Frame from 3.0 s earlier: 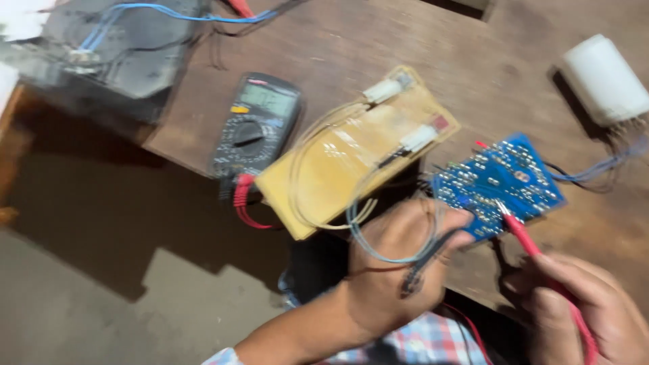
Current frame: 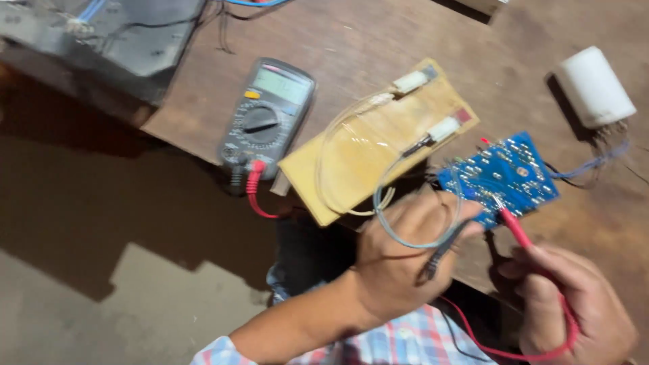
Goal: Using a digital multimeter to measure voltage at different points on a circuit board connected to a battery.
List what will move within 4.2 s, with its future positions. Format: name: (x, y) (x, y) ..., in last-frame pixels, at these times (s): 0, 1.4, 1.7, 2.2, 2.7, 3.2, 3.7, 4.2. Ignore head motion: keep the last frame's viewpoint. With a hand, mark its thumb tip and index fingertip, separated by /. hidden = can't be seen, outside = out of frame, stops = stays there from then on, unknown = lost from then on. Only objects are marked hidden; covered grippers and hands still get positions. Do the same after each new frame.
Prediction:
red multimeter probe: (523, 241) (517, 232) (513, 239) (517, 237) (520, 235) (509, 241) (512, 239) (516, 237)
right hand: (536, 273)/(527, 253) (531, 267)/(518, 243) (528, 277)/(522, 255) unknown

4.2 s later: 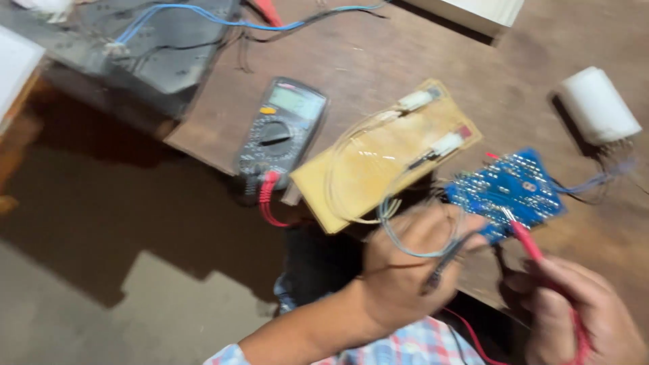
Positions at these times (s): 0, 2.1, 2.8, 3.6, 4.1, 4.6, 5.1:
red multimeter probe: (531, 248) hidden (576, 290) (572, 306) (630, 295) (596, 286) (574, 290)
black multimeter probe: (448, 258) (462, 255) (429, 269) (417, 288) (429, 307) (414, 307) (428, 296)
left hand: (480, 233)/(484, 221) (491, 235)/(485, 226) (457, 267)/(459, 245) (440, 282)/(439, 261) (459, 296)/(458, 283) (416, 299)/(427, 300) (439, 289)/(443, 276)

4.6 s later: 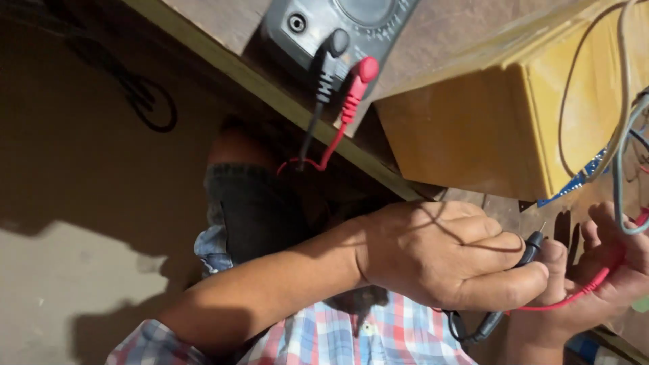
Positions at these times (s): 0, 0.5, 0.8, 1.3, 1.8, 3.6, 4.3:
red multimeter probe: (631, 233) (623, 239) (557, 221) (541, 218) (546, 213) hidden (524, 213)
black multimeter probe: (517, 274) (532, 258) (528, 247) (530, 240) (511, 239) (543, 245) (515, 242)
left hand: (527, 265)/(535, 265) (549, 249)/(563, 234) (559, 237)/(559, 217) (558, 226)/(544, 201) (540, 224)/(528, 201) (582, 223)/(576, 195) (545, 236)/(533, 197)
right hand: (556, 243)/(625, 230) (631, 284)/(630, 239) (585, 265)/(568, 233) (568, 248)/(552, 228) (572, 242)/(549, 225) unknown

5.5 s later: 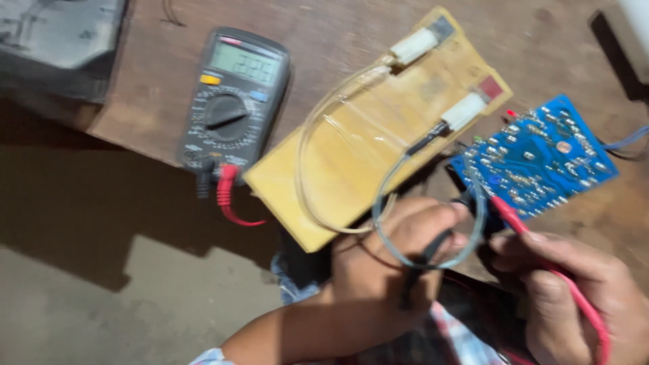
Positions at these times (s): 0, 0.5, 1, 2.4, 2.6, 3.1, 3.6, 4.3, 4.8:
red multimeter probe: (517, 224) (519, 221) (522, 218) outside outside outside (329, 321) (317, 274) outside
black multimeter probe: (434, 246) (422, 247) (421, 266) outside outside outside (310, 344) (299, 302) outside
left hand: (451, 245)/(457, 217) (445, 231)/(446, 199) (450, 230)/(456, 214) outside/(458, 348) outside outside/(396, 354) (328, 344)/(330, 317) (316, 296)/(321, 280) outside

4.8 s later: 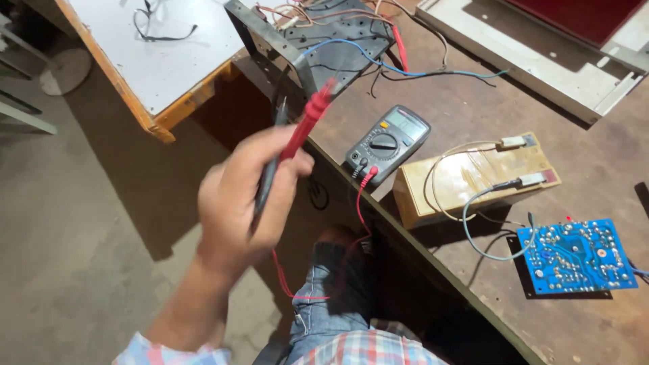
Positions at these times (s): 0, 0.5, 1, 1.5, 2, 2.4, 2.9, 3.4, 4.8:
red multimeter probe: (304, 127) (483, 55) (464, 92) (453, 97) stops
black multimeter probe: (270, 172) (460, 51) (439, 69) (428, 78) stops
blue-grey battery wire with white connector: (471, 240) (471, 240) (471, 240) (475, 252) (477, 269) (471, 263) stops
beige battery wire with white connector: (433, 193) (433, 193) (433, 193) (433, 193) (433, 193) (470, 162) (477, 159) (387, 193) (424, 251)
left hand: (295, 169)/(301, 144) (435, 59)/(457, 54) (453, 98)/(467, 57) (516, 180)/(486, 163) (493, 182)/(467, 174) (493, 147)/(476, 121) (491, 132)/(466, 130) (425, 121)/(409, 133) (560, 327)/(560, 285)

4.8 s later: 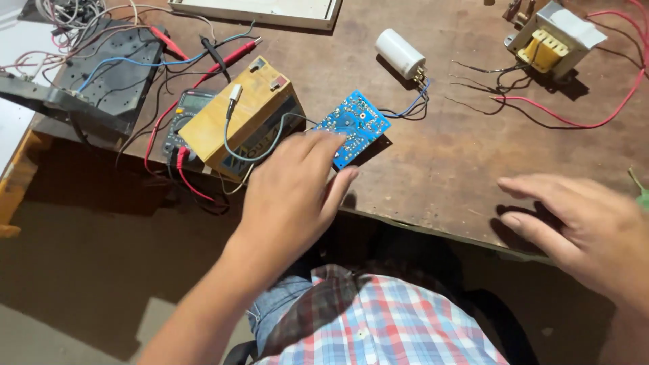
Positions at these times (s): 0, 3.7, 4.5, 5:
blue circuit board: (352, 127) (352, 127) (356, 122) (371, 127)
left hand: (352, 172)/(338, 144) (172, 139)/(196, 133) (312, 150)/(329, 133) (318, 151)/(325, 123)
right hand: (510, 217)/(504, 184) (479, 124)/(462, 115) (484, 76)/(463, 79) (433, 120)/(414, 111)

